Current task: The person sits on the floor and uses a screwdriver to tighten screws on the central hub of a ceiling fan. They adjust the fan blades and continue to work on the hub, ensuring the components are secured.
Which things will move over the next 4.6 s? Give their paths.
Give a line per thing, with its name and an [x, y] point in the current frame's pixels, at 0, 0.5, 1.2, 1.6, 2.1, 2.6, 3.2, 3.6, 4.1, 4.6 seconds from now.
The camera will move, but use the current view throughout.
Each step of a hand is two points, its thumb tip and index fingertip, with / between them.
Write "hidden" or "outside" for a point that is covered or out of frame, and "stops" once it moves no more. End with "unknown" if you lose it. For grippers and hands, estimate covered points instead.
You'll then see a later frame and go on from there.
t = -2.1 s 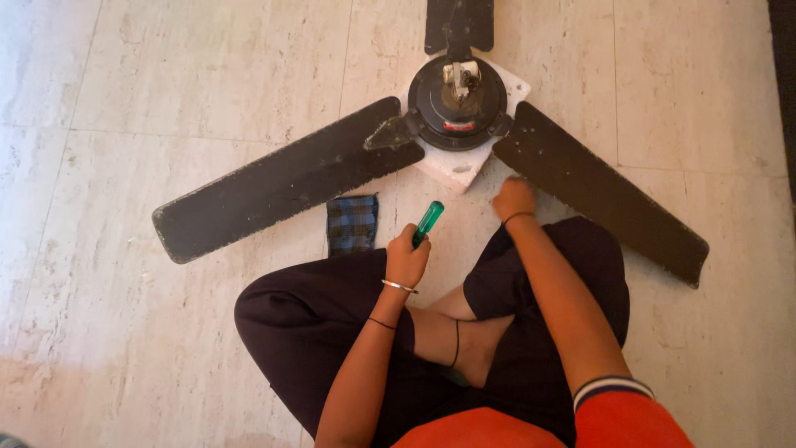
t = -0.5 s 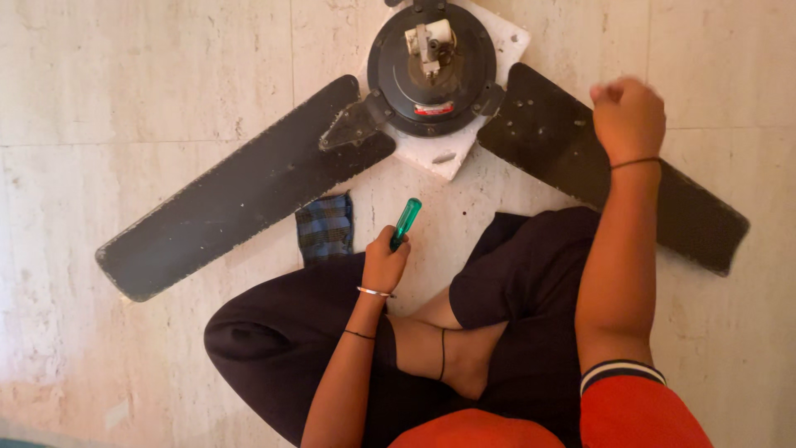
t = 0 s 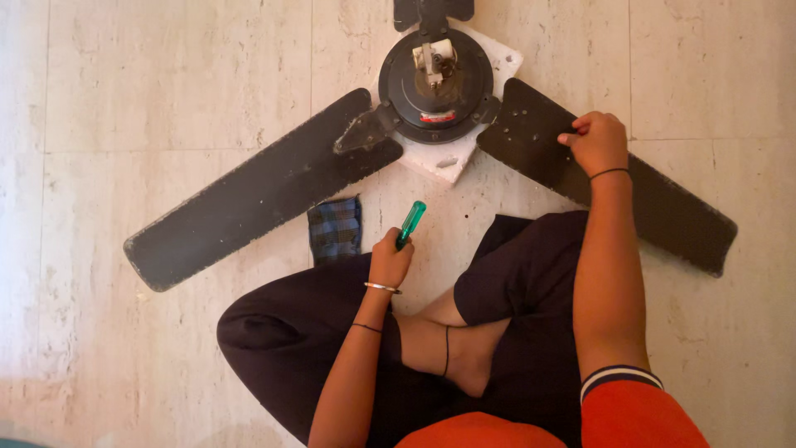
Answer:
green-handled screwdriver: [409, 224] [410, 224] [414, 213] stops
left hand: [408, 243]/[406, 241] [409, 241]/[405, 240] [412, 229]/[409, 224] stops
right hand: [566, 136]/[578, 127] [546, 101]/[539, 97] [482, 107]/[472, 101] [475, 104]/[478, 100] [482, 104]/[480, 102] [478, 107]/[482, 101] [477, 110]/[478, 104] [478, 108]/[478, 101] [443, 169]/[442, 166] [454, 136]/[451, 130]

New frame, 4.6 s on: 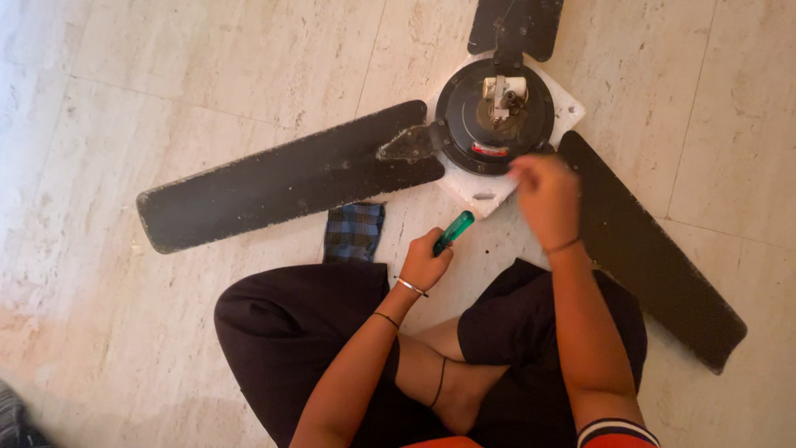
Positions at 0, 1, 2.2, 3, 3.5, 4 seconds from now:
right hand: [519, 169]/[518, 162] [546, 143]/[547, 139] [544, 144]/[546, 141] [540, 144]/[547, 141] [544, 142]/[546, 140] [546, 148]/[548, 146]

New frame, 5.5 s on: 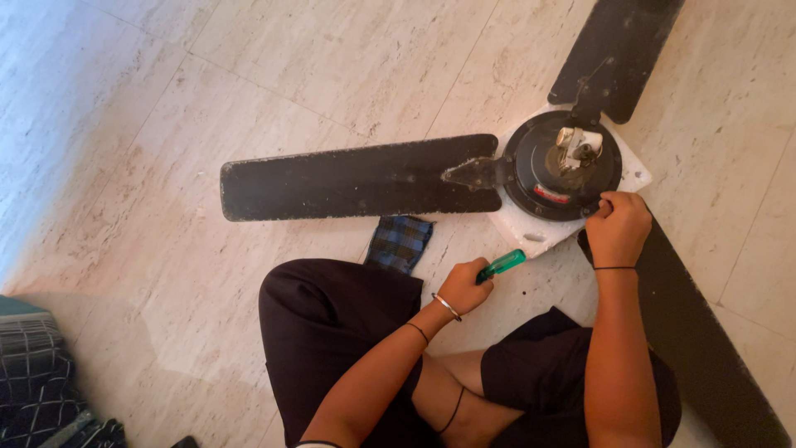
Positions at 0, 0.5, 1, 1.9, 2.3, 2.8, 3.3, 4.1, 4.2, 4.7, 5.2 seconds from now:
green-handled screwdriver: [500, 265] [501, 268] [501, 266] [492, 249] [492, 241] stops
left hand: [490, 281]/[488, 275] [490, 283]/[488, 278] [491, 283]/[488, 277] [490, 267]/[489, 263] [489, 260]/[490, 256] stops

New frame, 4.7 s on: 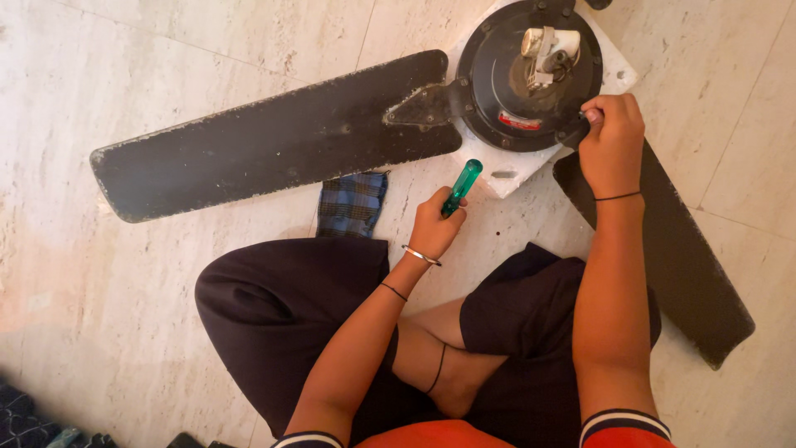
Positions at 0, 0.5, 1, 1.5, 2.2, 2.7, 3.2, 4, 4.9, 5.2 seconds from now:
right hand: [593, 111]/[590, 109] [593, 113]/[592, 113] [576, 122]/[581, 114] [588, 122]/[588, 115] [590, 130]/[582, 122] [583, 127]/[582, 118] [583, 126]/[582, 123] [585, 128]/[587, 117] stops

